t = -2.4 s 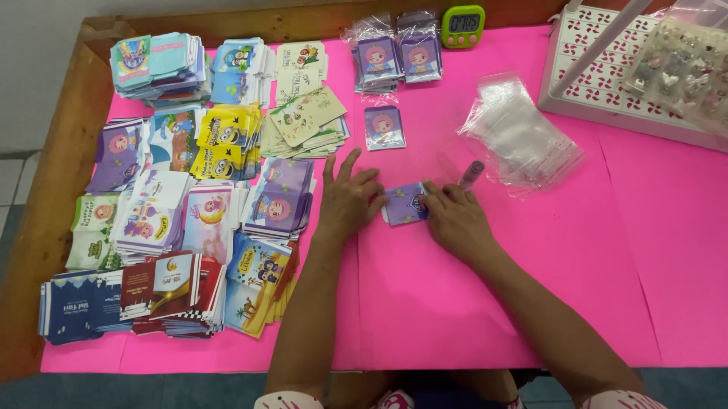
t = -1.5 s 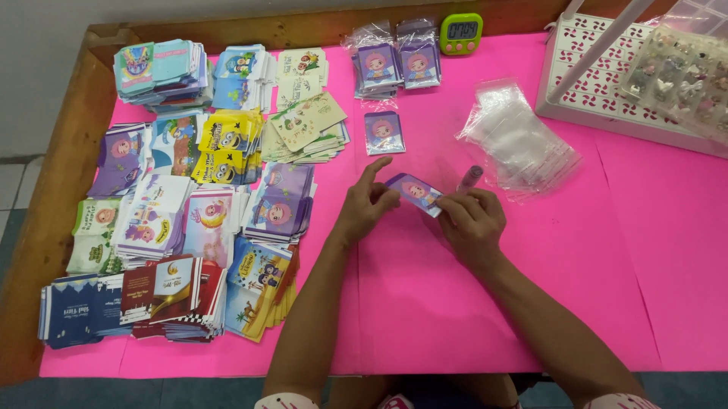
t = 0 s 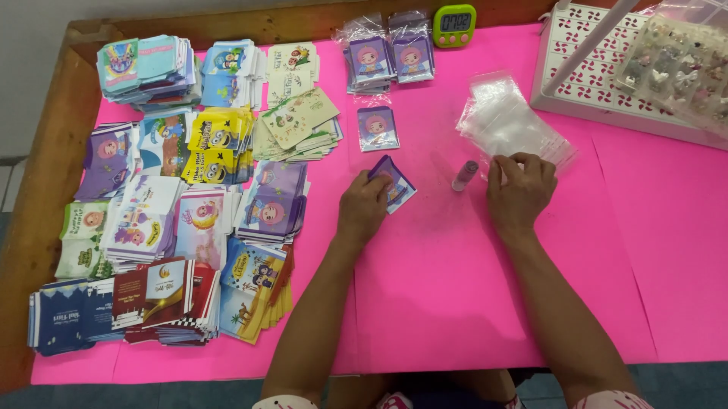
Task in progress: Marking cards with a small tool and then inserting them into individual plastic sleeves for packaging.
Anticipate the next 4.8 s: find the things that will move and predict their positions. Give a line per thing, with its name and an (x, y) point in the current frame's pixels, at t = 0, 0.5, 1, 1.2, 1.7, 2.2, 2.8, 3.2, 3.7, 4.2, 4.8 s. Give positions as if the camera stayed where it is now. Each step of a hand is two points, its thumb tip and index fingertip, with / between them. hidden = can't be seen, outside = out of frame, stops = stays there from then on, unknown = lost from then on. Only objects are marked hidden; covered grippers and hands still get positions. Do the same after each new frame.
purple cartoon card envelope: (390, 185) (390, 185) (388, 184) (385, 182) (380, 179) (377, 179) (377, 174) (396, 195) (394, 202) (393, 195) (395, 170)
clear plastic sleeve: (526, 145) (461, 155) (410, 181) (405, 196) (401, 200) (397, 204) (390, 219) (402, 237) (405, 241) (418, 227) (418, 233)
left hand: (386, 186)/(390, 183) (385, 187)/(389, 184) (385, 178)/(395, 179) (384, 178)/(387, 178) (377, 173)/(383, 175) (366, 173)/(373, 180) (354, 167)/(379, 169) (390, 187)/(403, 189) (398, 197)/(395, 202) (395, 187)/(395, 193) (396, 198)/(386, 161)
right hand: (499, 161)/(500, 161) (496, 162)/(493, 161) (427, 198)/(429, 207) (409, 219)/(416, 205) (415, 216)/(414, 192) (417, 217)/(430, 181) (425, 212)/(417, 210) (417, 228)/(415, 223) (424, 211)/(419, 204) (418, 209)/(416, 204) (417, 211)/(422, 210)

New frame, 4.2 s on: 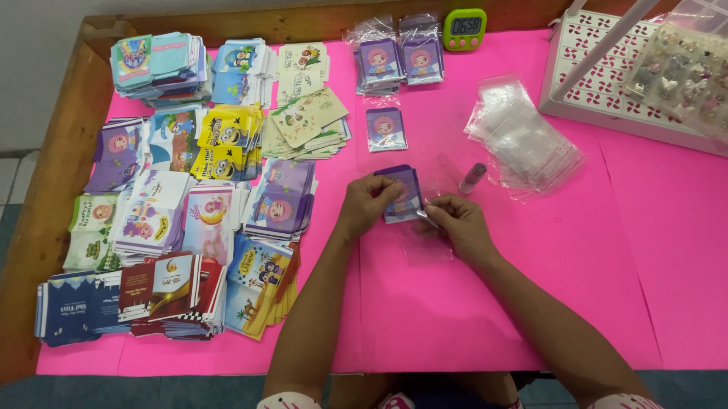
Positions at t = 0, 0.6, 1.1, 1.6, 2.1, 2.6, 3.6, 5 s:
purple cartoon card envelope: (400, 194) (403, 170) (409, 178) (408, 185) (407, 192) (408, 199) (415, 223) (412, 214)
left hand: (402, 186)/(402, 192) (403, 197)/(394, 161) (408, 195)/(403, 164) (413, 193)/(409, 170) (403, 195)/(409, 181) (403, 196)/(405, 165) (410, 192)/(418, 188) (407, 186)/(404, 181)
right hand: (424, 209)/(423, 205) (423, 211)/(428, 210) (422, 209)/(429, 212) (431, 204)/(432, 209) (427, 202)/(425, 207) (416, 217)/(417, 203) (423, 220)/(425, 207) (415, 224)/(417, 209)

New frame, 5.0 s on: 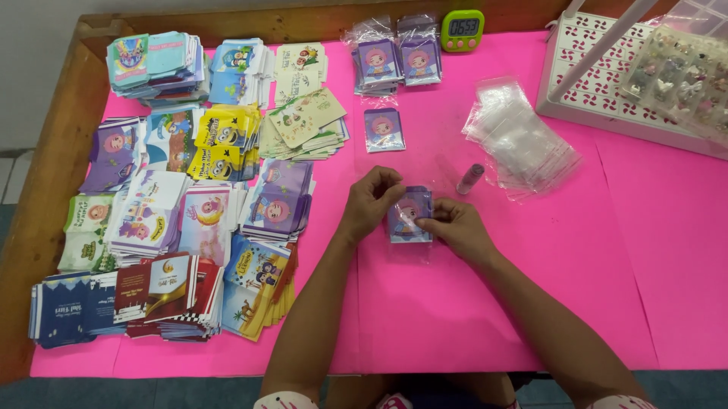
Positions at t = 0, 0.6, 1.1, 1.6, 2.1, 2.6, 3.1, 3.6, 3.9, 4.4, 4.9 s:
purple cartoon card envelope: (411, 215) (410, 216) (408, 226) (410, 233) (412, 219) (413, 220) (414, 222) (411, 214) (414, 221) (414, 220) (414, 213)
clear plastic sleeve: (411, 227) (408, 226) (408, 223) (410, 228) (412, 218) (413, 218) (414, 220) (411, 212) (414, 219) (414, 218) (414, 210)
left hand: (405, 186)/(403, 182) (403, 183)/(406, 185) (413, 199)/(410, 196) (414, 203)/(411, 204) (408, 191)/(411, 186) (409, 197)/(414, 187) (412, 204)/(417, 189) (403, 191)/(407, 177) (409, 200)/(415, 188) (412, 201)/(416, 186) (413, 204)/(412, 170)

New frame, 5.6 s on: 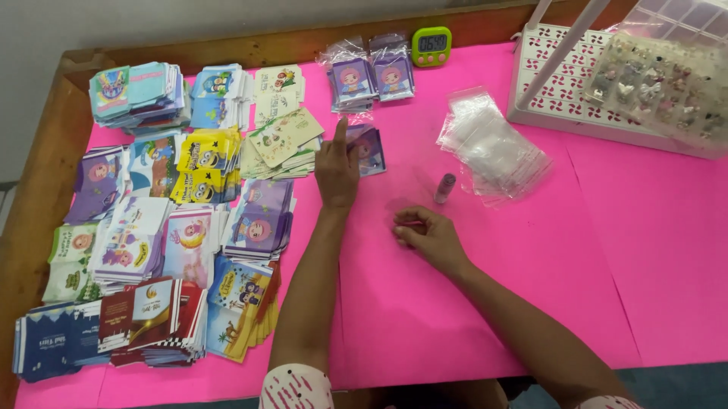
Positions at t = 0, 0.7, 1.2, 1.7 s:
left hand: (356, 145)/(343, 122) (346, 136)/(341, 101) (353, 126)/(335, 101) (349, 132)/(329, 110)

